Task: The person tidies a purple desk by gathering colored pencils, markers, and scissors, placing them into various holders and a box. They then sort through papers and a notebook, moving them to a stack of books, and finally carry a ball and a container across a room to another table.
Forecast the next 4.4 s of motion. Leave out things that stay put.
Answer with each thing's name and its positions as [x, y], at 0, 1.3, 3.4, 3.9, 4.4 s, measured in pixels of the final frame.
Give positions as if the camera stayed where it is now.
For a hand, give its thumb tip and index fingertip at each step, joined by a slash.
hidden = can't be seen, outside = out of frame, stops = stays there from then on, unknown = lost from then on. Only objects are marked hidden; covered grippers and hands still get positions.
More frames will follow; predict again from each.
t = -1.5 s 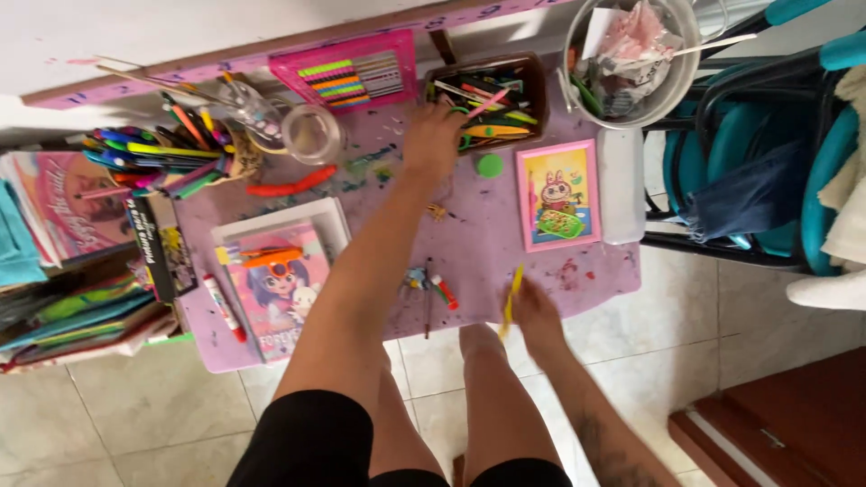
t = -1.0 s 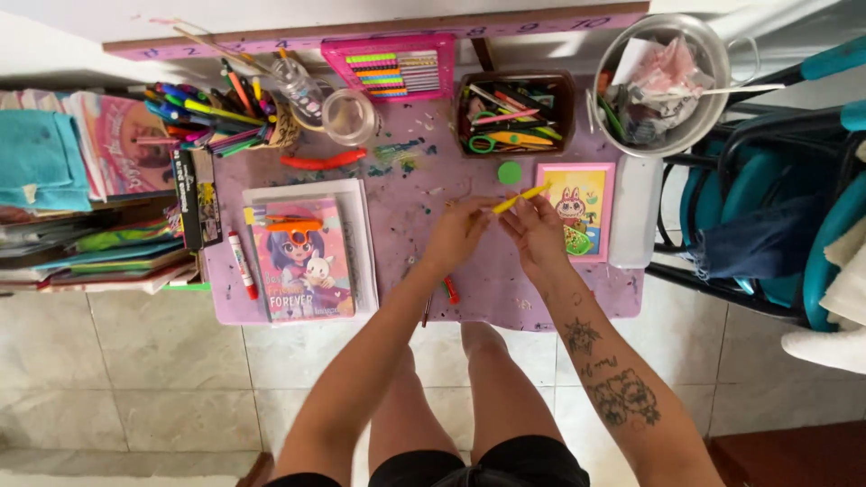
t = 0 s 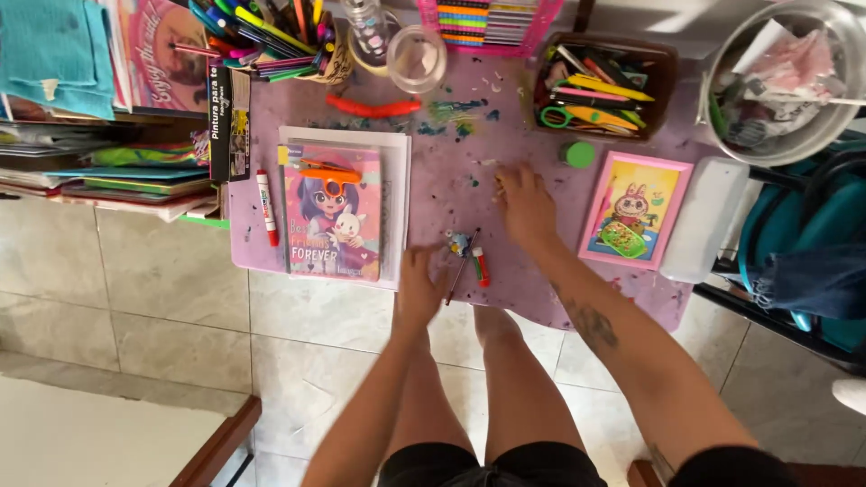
small blue figurine: [459, 243] [444, 197] hidden hidden hidden
red glue tube with white cap: [480, 266] hidden [493, 303] hidden hidden
left hand: [444, 261]/[439, 247] [440, 195]/[435, 194] unknown
right hand: [498, 198]/[500, 166] [456, 233]/[474, 214] [466, 336]/[482, 289] [457, 344]/[473, 296] [493, 320]/[493, 270]

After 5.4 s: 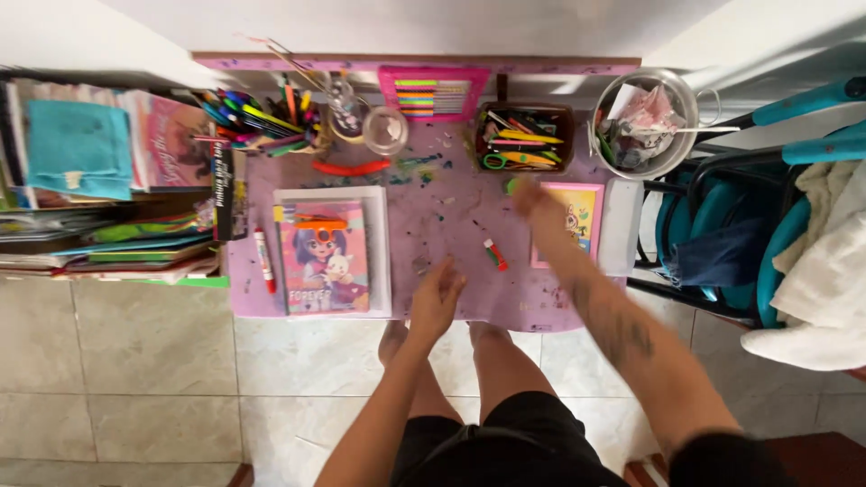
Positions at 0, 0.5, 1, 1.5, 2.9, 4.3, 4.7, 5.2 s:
small jar with green lid: [514, 187] [515, 186] [482, 201] [443, 144] [458, 137] stops
left hand: [460, 283]/[450, 265] [451, 330]/[446, 321] [444, 356]/[440, 349] [440, 366]/[436, 359] [439, 300]/[436, 295] [288, 129]/[288, 130] [320, 269]/[301, 263] [404, 289]/[395, 274]
right hand: [524, 192]/[520, 187] [527, 175]/[534, 168] [477, 205]/[485, 184] [446, 151]/[437, 140] [620, 119]/[632, 106] [489, 301]/[488, 293] [419, 277]/[414, 252] [400, 289]/[398, 264]

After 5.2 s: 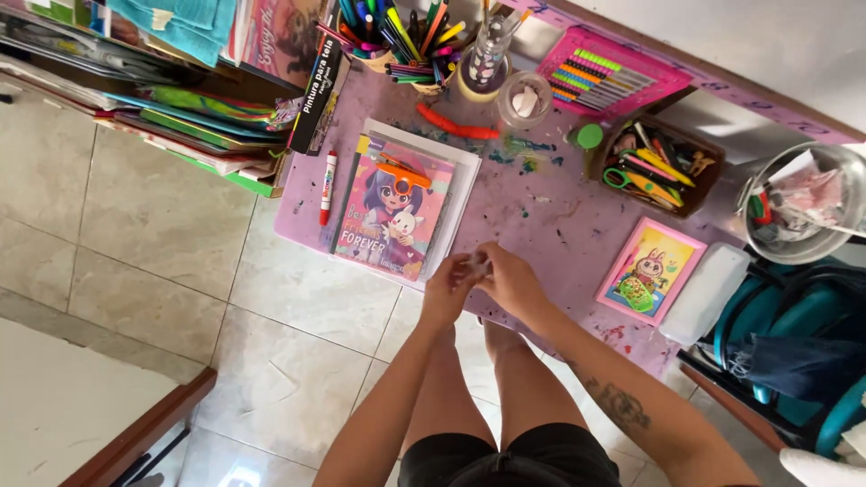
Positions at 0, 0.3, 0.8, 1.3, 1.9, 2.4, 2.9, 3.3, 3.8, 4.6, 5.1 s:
small clear sharpener: [478, 264] [496, 266] [680, 194] hidden hidden hidden hidden hidden hidden hidden hidden
curved red strip: [456, 129] [456, 129] [456, 129] [456, 129] [438, 122] [558, 200] stops
orange thread snips: [403, 176] [403, 176] [403, 176] [403, 176] [403, 176] [403, 176] [396, 177] [416, 197] [467, 222] [553, 265] [553, 265]
pink anime notebook: [394, 210] [394, 210] [394, 210] [394, 210] [394, 210] [394, 210] [402, 215] [405, 228] [415, 244] [412, 225] [410, 224]
stack of white worksheets: [453, 214] [453, 214] [453, 214] [453, 214] [453, 214] [453, 214] [453, 214] [453, 214] [453, 214] [462, 218] [470, 228]
left hand: [476, 278]/[469, 257] [495, 273]/[494, 254] [520, 299]/[516, 279] [470, 324]/[467, 312] [356, 262]/[329, 248] [396, 189]/[393, 151] [386, 192]/[374, 158] [394, 223]/[392, 205] [394, 251]/[388, 229] [389, 199]/[369, 183] [448, 258]/[406, 203]
right hand: [475, 277]/[482, 250] [497, 280]/[503, 251] [668, 202]/[690, 189] [619, 204]/[639, 185] [447, 142]/[453, 127] [454, 214]/[469, 198] [419, 219]/[428, 216] [433, 229]/[442, 219] [476, 225]/[472, 210] [459, 231]/[463, 221] [455, 238]/[461, 229]

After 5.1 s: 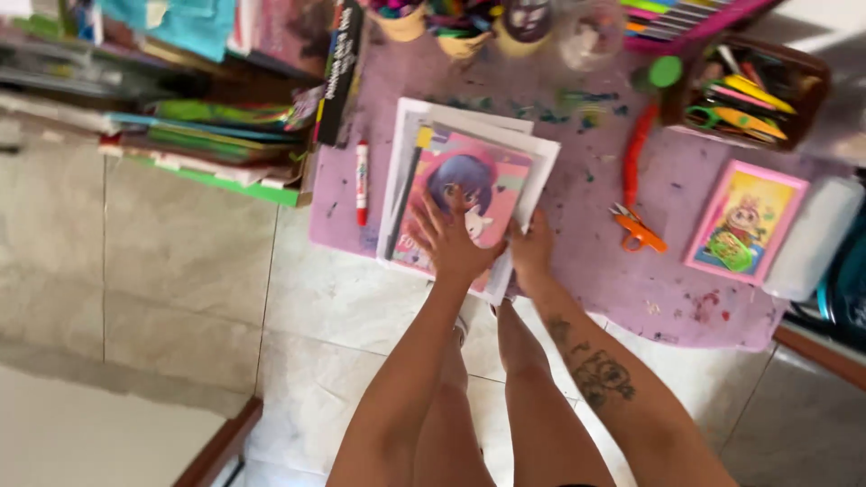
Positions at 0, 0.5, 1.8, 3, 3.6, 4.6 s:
pink anime notebook: [460, 206] [442, 197] [441, 192] [439, 195] [391, 189] [406, 179]
stack of white worksheets: [521, 203] [502, 198] [505, 202] [503, 196] [494, 188] [485, 180]
left hand: [509, 239]/[452, 181] [481, 237]/[450, 175] [468, 222]/[451, 181] [473, 220]/[448, 176] [380, 201]/[362, 176] [407, 205]/[388, 168]
right hand: [508, 216]/[514, 204] [502, 207]/[505, 196] [507, 200]/[513, 194] [504, 206]/[503, 205] [518, 191]/[521, 193] [504, 187]/[508, 190]

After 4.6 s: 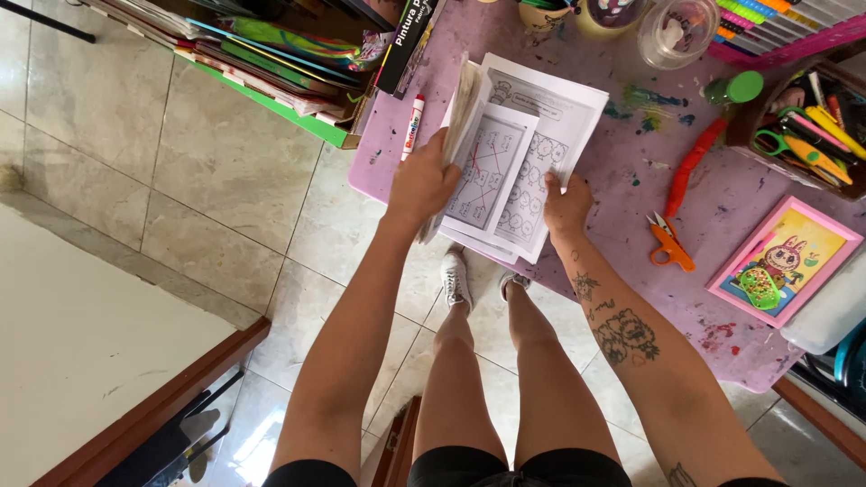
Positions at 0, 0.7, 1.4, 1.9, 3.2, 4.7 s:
pink anime notebook: [457, 142] [491, 160] [494, 178] [492, 184] [390, 190] outside
stack of white worksheets: [532, 162] [555, 154] [549, 157] [548, 160] [383, 126] outside
left hand: [453, 167]/[443, 127] [530, 190]/[505, 142] [465, 181]/[431, 155] [465, 177]/[429, 161] [342, 227]/[335, 209] outside
right hand: [549, 173]/[552, 177] [560, 170]/[559, 166] [513, 187]/[546, 170] [513, 192]/[550, 185] [454, 206]/[481, 163] outside

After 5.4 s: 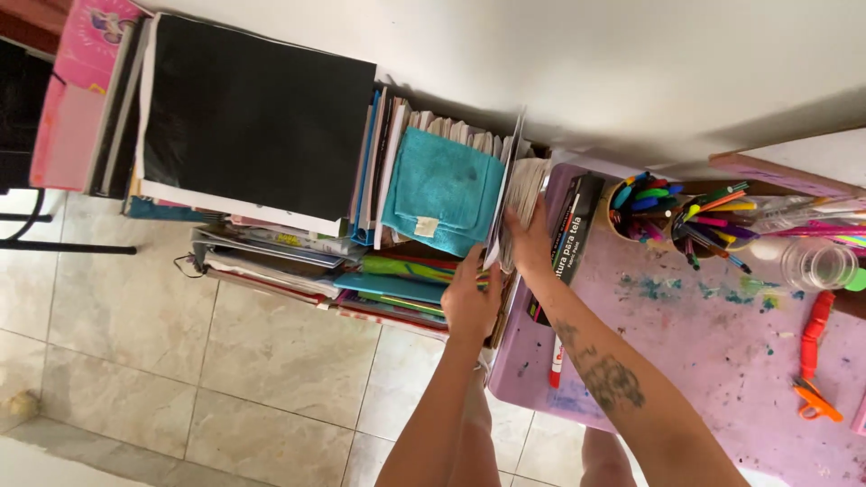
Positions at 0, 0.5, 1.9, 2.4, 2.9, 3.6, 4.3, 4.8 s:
orange thread snips: [816, 402] [816, 402] [816, 402] [816, 402] [816, 402] [795, 411] outside hidden
white marker with red cap: [556, 360] [556, 360] [675, 389] outside outside stops
left hand: [499, 267]/[477, 243] [511, 258]/[492, 228] [704, 454]/[693, 433] outside outside [742, 469]/[738, 461] [659, 473]/[655, 462] outside/[696, 480]
right hand: [511, 209]/[538, 191] [521, 208]/[537, 196] [703, 410]/[694, 399] outside outside [823, 426]/[841, 414] outside outside

